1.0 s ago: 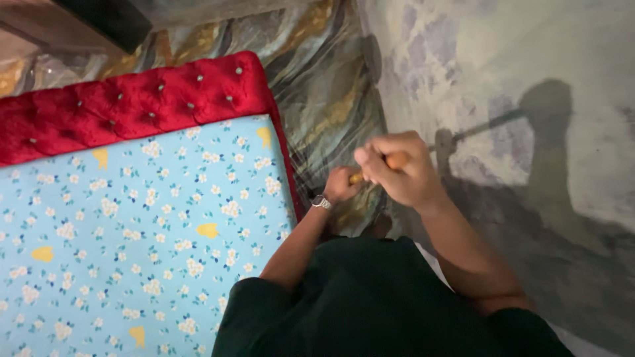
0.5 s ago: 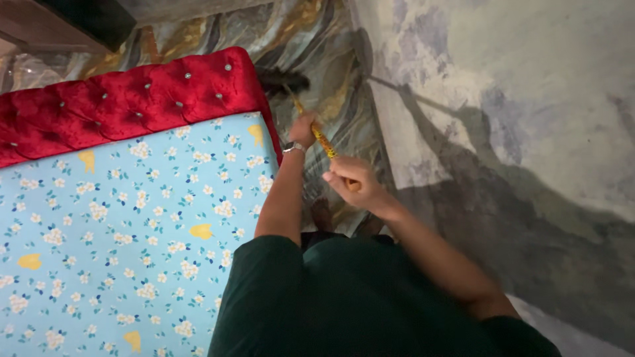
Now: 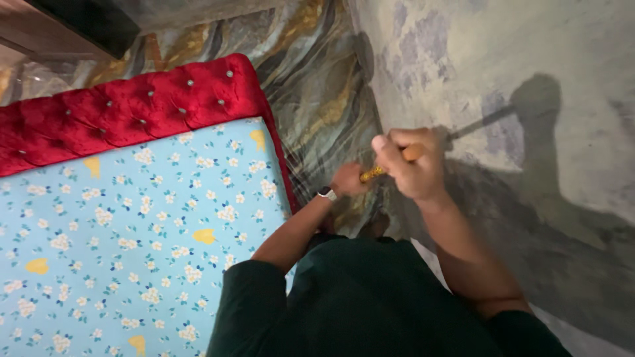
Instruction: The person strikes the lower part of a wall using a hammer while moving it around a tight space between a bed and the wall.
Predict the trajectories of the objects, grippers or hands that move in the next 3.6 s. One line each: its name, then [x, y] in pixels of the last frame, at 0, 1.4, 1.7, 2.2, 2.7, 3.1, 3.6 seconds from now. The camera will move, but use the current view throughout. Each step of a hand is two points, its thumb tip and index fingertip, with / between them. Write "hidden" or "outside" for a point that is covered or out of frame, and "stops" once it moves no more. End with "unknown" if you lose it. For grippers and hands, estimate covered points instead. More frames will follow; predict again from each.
broom with yellow handle and black bristles: [368, 176] [386, 134] [428, 145] [408, 147] [441, 148] [426, 170] [399, 135]
left hand: [371, 184]/[366, 176] [374, 129]/[373, 124] [407, 152]/[411, 146] [391, 151]/[392, 145] [416, 159]/[418, 146] [394, 165]/[395, 158] [378, 125]/[380, 119]
right hand: [379, 141]/[394, 170] [408, 167]/[427, 176] [496, 164]/[502, 186] [440, 153]/[458, 169] [514, 149]/[515, 173] [428, 152]/[437, 169] [458, 161]/[451, 170]

